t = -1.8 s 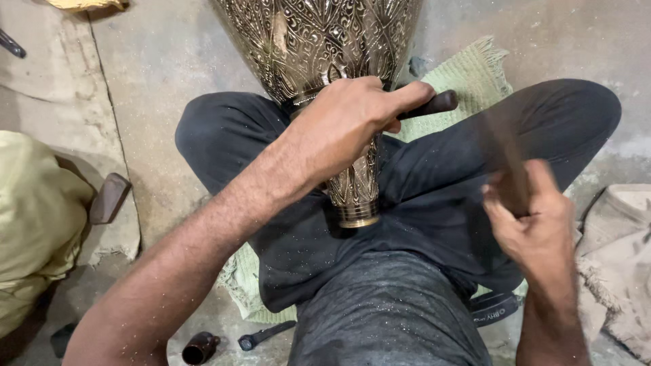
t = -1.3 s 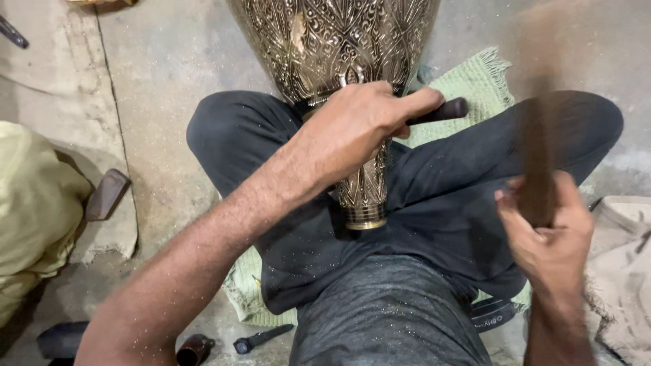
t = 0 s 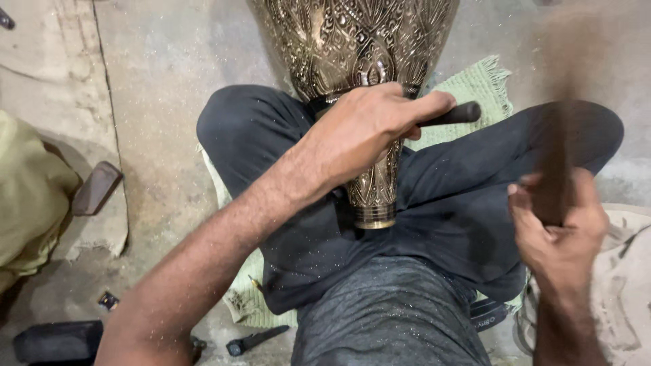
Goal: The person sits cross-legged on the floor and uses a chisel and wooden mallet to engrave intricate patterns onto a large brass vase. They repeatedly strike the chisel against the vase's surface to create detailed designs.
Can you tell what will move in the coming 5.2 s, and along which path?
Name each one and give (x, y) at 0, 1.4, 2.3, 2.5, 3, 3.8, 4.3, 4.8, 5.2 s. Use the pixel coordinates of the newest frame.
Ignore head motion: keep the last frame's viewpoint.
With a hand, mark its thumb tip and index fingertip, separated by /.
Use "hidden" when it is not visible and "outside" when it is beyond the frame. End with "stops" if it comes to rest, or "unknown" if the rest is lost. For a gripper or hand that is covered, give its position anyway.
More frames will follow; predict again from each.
dark metal chisel: (435, 116) (430, 111) (424, 109) (422, 112) (423, 109) (400, 112) (402, 112) (404, 108) (396, 111)
flat wooden mallet stick: (559, 127) (620, 180) (639, 184) (638, 126) outside (479, 132) (475, 125) (487, 113) (463, 120)
left hand: (420, 121)/(455, 100) (412, 125)/(440, 95) (404, 127)/(436, 92) (397, 125)/(433, 94) (392, 124)/(429, 92) (393, 125)/(424, 92) (398, 123)/(415, 103) (393, 121)/(417, 90) (394, 124)/(409, 96)
right hand: (519, 192)/(536, 187) (531, 184)/(552, 180) (533, 176)/(561, 174) (538, 173)/(561, 173) (560, 168)/(600, 160) (533, 197)/(542, 178) (535, 188)/(542, 166) (542, 186)/(558, 157) (543, 192)/(546, 165)

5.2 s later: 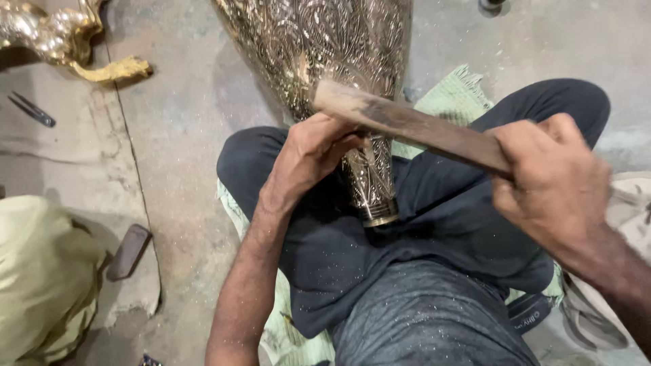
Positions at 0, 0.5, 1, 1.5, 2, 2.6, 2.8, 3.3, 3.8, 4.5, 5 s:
dark metal chisel: (358, 132) (350, 132) (348, 121) (350, 118) (347, 117) (347, 117) (344, 117) (339, 119) (338, 121) hidden hidden
flat wooden mallet stick: (419, 130) (423, 126) (421, 102) (415, 94) (404, 82) (408, 64) (383, 74) (367, 65) (340, 72) (345, 107) (342, 111)
left hand: (360, 144)/(364, 117) (356, 137)/(358, 115) (353, 130)/(356, 108) (353, 130)/(353, 105) (350, 129)/(352, 104) (345, 129)/(350, 105) (350, 134)/(347, 109) (349, 134)/(345, 111) (349, 132)/(347, 119) (342, 136)/(343, 123) (341, 138)/(341, 127)
right hand: (505, 175)/(497, 151) (508, 169)/(503, 143) (508, 153)/(503, 137) (504, 141)/(502, 119) (498, 120)/(503, 101) (477, 121)/(479, 77) (472, 103)/(468, 70) (484, 115)/(464, 77) (452, 112)/(446, 79) (464, 124)/(448, 89) (460, 125)/(447, 92)

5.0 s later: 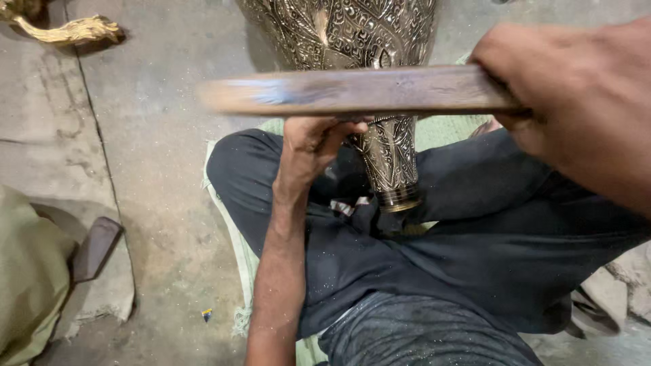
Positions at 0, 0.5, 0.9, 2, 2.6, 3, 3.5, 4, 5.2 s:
dark metal chisel: hidden hidden hidden hidden hidden hidden (199, 172) (344, 199) (426, 185)
flat wooden mallet stick: (366, 91) (364, 94) (293, 104) (365, 113) (354, 117) (279, 151) (457, 140) (472, 199) (479, 169)
left hand: (353, 123)/(356, 110) (358, 124)/(357, 113) (348, 124)/(351, 111) (337, 135)/(337, 122) (323, 140)/(324, 121) (329, 144)/(327, 128) (226, 171)/(195, 165) (357, 222)/(346, 197) (418, 204)/(425, 175)
right hand: (497, 110)/(489, 72) (482, 100)/(475, 74) (477, 104)/(475, 70) (473, 100)/(466, 78) (471, 91)/(466, 79) (452, 103)/(449, 81) (518, 208)/(517, 175) (485, 254)/(472, 239) (492, 238)/(491, 191)

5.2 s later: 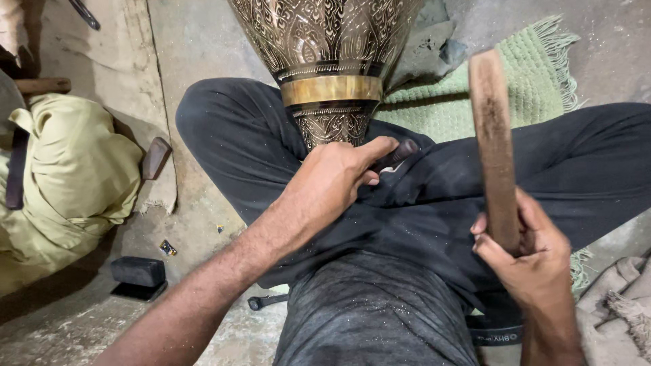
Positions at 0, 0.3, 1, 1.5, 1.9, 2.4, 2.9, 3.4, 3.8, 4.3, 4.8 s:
dark metal chisel: (392, 156) (392, 156) (390, 154) (392, 155) (388, 155) (388, 156) (386, 154) (388, 150) (385, 153) (376, 150) (371, 148)
flat wooden mallet stick: (495, 153) (476, 155) (487, 143) (456, 158) (453, 163) (497, 159) (554, 133) (558, 165) (536, 156) (607, 119) (604, 123)
left hand: (377, 175)/(392, 145) (377, 176)/(389, 146) (378, 174)/(389, 142) (381, 178)/(389, 144) (376, 175)/(387, 143) (373, 175)/(387, 145) (369, 174)/(382, 141) (370, 173)/(381, 138) (373, 172)/(382, 139) (368, 171)/(374, 137) (358, 167)/(368, 136)
right hand: (477, 238)/(500, 184) (483, 225)/(503, 165) (488, 219)/(499, 177) (489, 218)/(502, 178) (489, 218)/(499, 184) (493, 215)/(510, 186) (502, 214)/(511, 182) (515, 217)/(515, 184) (514, 206)/(531, 174) (515, 219)/(525, 183) (521, 225)/(525, 183)

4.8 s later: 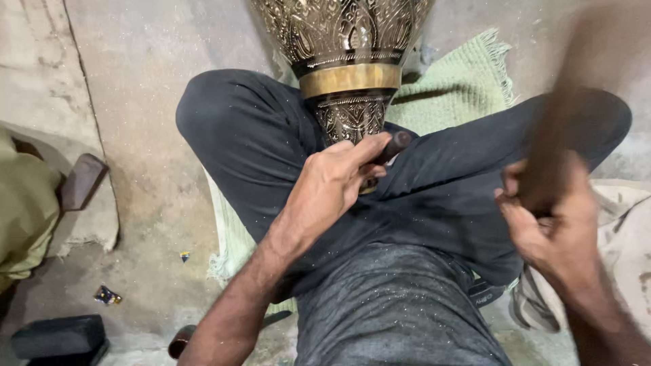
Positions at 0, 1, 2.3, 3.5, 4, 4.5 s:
flat wooden mallet stick: (565, 117) (525, 154) (479, 137) (489, 146) (475, 141) (464, 137)
left hand: (374, 169)/(388, 138) (375, 174)/(379, 141) (375, 174)/(373, 136) (377, 168)/(372, 131) (379, 167)/(375, 135) (378, 162)/(378, 132)
right hand: (510, 202)/(512, 168) (514, 195)/(513, 156) (555, 204)/(538, 160) (541, 205)/(562, 179) (541, 199)/(553, 174) (516, 194)/(538, 163)

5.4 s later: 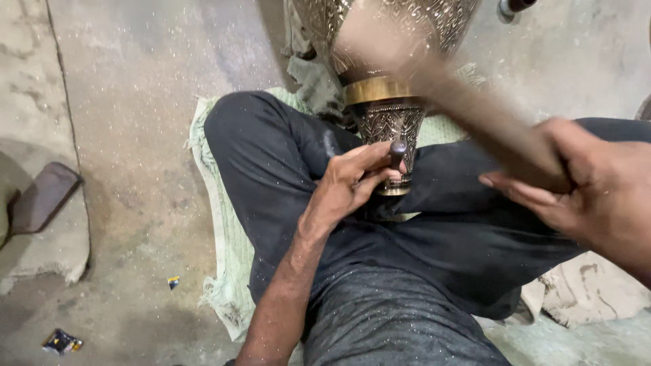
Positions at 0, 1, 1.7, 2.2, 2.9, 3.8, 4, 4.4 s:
dark metal chisel: (396, 157) (390, 158) (387, 160) (386, 163) (379, 156) (376, 159) (375, 158) (372, 162)
flat wooden mallet stick: (463, 102) (435, 115) (432, 141) (430, 147) (415, 89) (405, 77) (396, 108) (402, 76)
left hand: (393, 172)/(398, 145) (388, 174)/(393, 149) (385, 173)/(392, 149) (387, 172)/(392, 157) (384, 176)/(386, 159) (379, 172)/(383, 156) (380, 175)/(383, 160) (375, 174)/(378, 163)
right hand: (542, 162)/(511, 171) (477, 173)/(488, 146) (494, 180)/(514, 154) (490, 190)/(511, 159) (469, 184)/(498, 145) (459, 180)/(485, 141) (457, 176)/(487, 141) (449, 182)/(474, 126)

